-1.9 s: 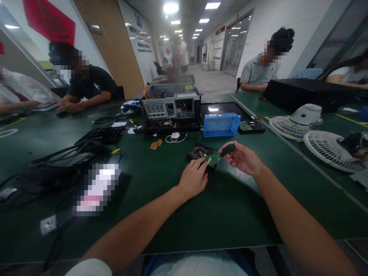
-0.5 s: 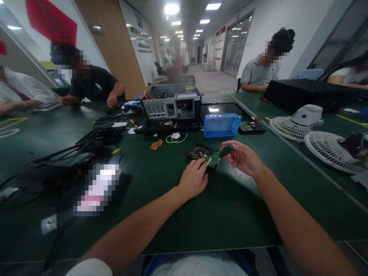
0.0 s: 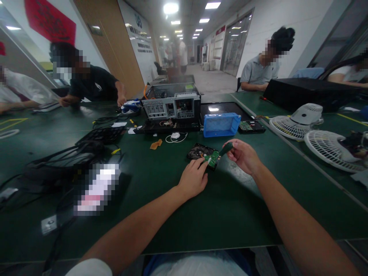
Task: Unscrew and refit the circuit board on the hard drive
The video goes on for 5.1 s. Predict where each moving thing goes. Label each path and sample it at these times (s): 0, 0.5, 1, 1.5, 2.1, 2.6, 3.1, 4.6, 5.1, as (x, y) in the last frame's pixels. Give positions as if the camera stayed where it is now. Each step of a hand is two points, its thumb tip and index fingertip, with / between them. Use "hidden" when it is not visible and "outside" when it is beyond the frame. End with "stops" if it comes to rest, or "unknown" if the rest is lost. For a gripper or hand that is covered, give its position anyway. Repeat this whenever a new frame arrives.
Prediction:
green-handled screwdriver: (225, 150) (224, 151) (225, 153) (225, 153) (223, 152) (224, 150) (224, 145) (228, 142) (230, 142)
left hand: (206, 174)/(210, 162) (206, 174)/(210, 162) (206, 174)/(209, 162) (205, 174)/(209, 162) (205, 174)/(209, 162) (206, 174)/(209, 162) (201, 165)/(199, 151) (204, 170)/(197, 145) (206, 170)/(195, 150)
right hand: (232, 144)/(228, 145) (230, 145)/(227, 144) (232, 149)/(228, 147) (232, 147)/(225, 147) (229, 147)/(226, 146) (226, 149)/(224, 144) (221, 150)/(224, 143) (226, 146)/(232, 131) (226, 146)/(233, 134)

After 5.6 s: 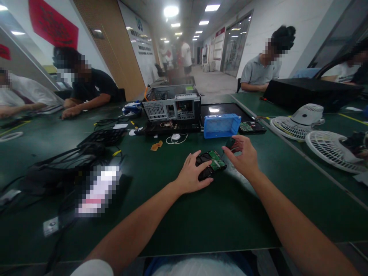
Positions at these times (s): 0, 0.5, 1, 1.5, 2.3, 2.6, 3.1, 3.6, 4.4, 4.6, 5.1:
green-handled screwdriver: (229, 145) (228, 144) (229, 144) (232, 144) (242, 149) (241, 147) (241, 151) (243, 150) (240, 151) (230, 157) (227, 160)
right hand: (225, 148)/(233, 136) (225, 147)/(234, 135) (226, 146)/(236, 136) (227, 145)/(236, 135) (237, 149)/(242, 144) (234, 147)/(241, 142) (241, 152)/(241, 151) (241, 151)/(244, 151) (236, 153)/(237, 154) (223, 160)/(223, 161) (221, 164)/(221, 164)

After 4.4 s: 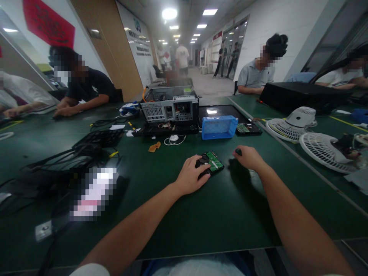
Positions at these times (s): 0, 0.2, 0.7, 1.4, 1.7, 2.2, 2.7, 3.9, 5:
green-handled screwdriver: (238, 152) (228, 158) (225, 160) (230, 153) (229, 152) (227, 149) stops
right hand: (234, 154)/(235, 155) (222, 161)/(222, 162) (219, 165)/(220, 165) (221, 155)/(222, 154) (232, 138)/(231, 144) (228, 141)/(228, 144) (226, 142)/(227, 145) (226, 143)/(227, 146) (228, 141)/(222, 141)

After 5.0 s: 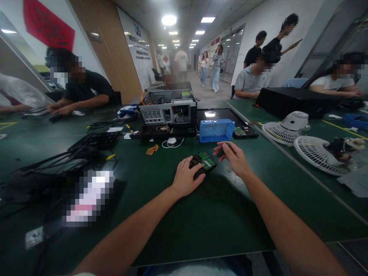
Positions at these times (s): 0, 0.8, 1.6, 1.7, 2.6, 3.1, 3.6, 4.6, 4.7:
left hand: (202, 175)/(203, 165) (202, 175)/(203, 165) (202, 175)/(203, 165) (202, 175)/(203, 165) (202, 176)/(203, 165) (202, 176)/(202, 165) (206, 174)/(204, 169) (216, 179)/(209, 162) (216, 179)/(207, 165)

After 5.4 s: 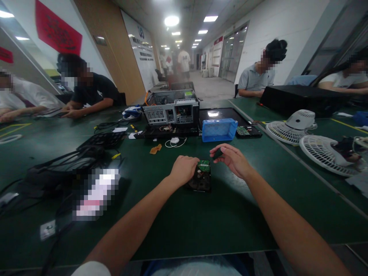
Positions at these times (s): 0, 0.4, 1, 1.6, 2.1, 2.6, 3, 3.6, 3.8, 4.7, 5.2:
left hand: (198, 164)/(200, 164) (197, 161)/(199, 158) (196, 161)/(195, 159) (197, 162)/(197, 161) (194, 161)/(197, 161) (193, 162)/(197, 159) stops

